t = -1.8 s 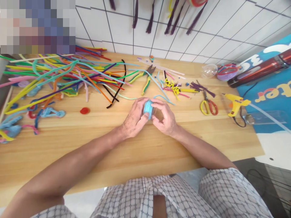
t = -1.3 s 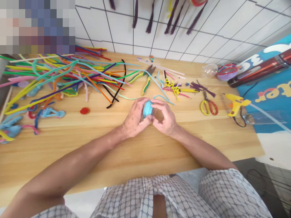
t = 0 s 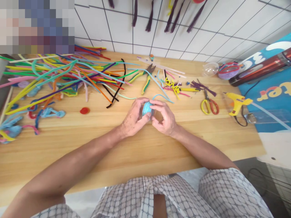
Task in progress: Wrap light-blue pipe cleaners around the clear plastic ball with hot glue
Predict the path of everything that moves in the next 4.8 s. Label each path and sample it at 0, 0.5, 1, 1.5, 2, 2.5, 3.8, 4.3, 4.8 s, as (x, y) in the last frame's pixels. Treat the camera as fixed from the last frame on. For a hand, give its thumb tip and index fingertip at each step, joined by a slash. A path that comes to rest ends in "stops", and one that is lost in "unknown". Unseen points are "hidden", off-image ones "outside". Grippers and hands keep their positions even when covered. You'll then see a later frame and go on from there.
left hand: (150, 114)/(150, 101) (149, 113)/(149, 101) (149, 112)/(149, 101) (148, 112)/(148, 99) (148, 112)/(148, 100) (147, 111)/(147, 100) (143, 107)/(142, 98) (146, 107)/(143, 98) (144, 106)/(141, 96)
right hand: (152, 117)/(149, 107) (152, 116)/(148, 107) (151, 117)/(148, 106) (151, 116)/(149, 105) (151, 116)/(147, 105) (151, 116)/(147, 104) (148, 113)/(143, 104) (147, 112)/(142, 103) (171, 89)/(162, 88)

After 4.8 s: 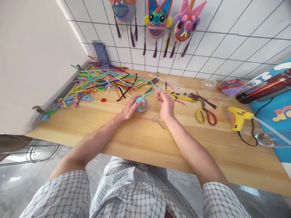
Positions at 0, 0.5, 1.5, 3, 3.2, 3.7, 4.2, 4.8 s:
small silver scissors: (159, 122) (159, 122) (158, 118) (173, 110) stops
left hand: (140, 101)/(141, 96) (139, 101)/(141, 96) (142, 99)/(144, 96) (143, 104)/(146, 98) (144, 105)/(147, 99) (143, 108)/(146, 101) stops
right hand: (161, 91)/(157, 92) (161, 91)/(161, 94) (161, 119)/(162, 122) (232, 191)/(243, 194) (207, 157)/(211, 153) (149, 108)/(151, 110) (146, 112)/(143, 101) (143, 112)/(141, 102)

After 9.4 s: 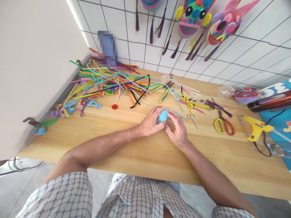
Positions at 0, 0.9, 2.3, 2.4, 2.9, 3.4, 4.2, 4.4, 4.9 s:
yellow hot glue gun: (258, 128) (258, 128) (257, 124) (257, 124) (194, 112) (188, 113) (190, 116) stops
left hand: (164, 123)/(167, 110) (166, 122)/(166, 107) (164, 117)/(166, 108) (164, 117)/(165, 109) (164, 116)/(165, 107) (164, 117)/(167, 109) stops

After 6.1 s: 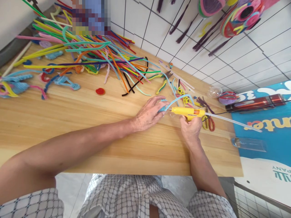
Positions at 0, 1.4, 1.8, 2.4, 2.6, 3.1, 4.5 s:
yellow hot glue gun: (189, 113) (206, 112) (240, 123) (232, 126) (235, 127) stops
right hand: (181, 116)/(182, 114) (193, 112)/(194, 111) (229, 123)/(232, 123) (219, 128)/(223, 128) (195, 120)/(199, 113) (171, 104)/(170, 101) (169, 107)/(167, 105)

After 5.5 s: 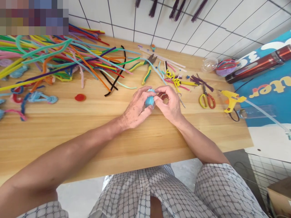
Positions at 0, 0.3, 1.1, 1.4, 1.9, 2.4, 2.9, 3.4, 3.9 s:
right hand: (152, 97)/(155, 94) (153, 97)/(154, 94) (153, 98)/(154, 94) (154, 98)/(154, 94) (152, 99)/(154, 94) (154, 98)/(154, 93) (156, 96)/(155, 93) (164, 92)/(163, 102) (168, 91)/(165, 102)

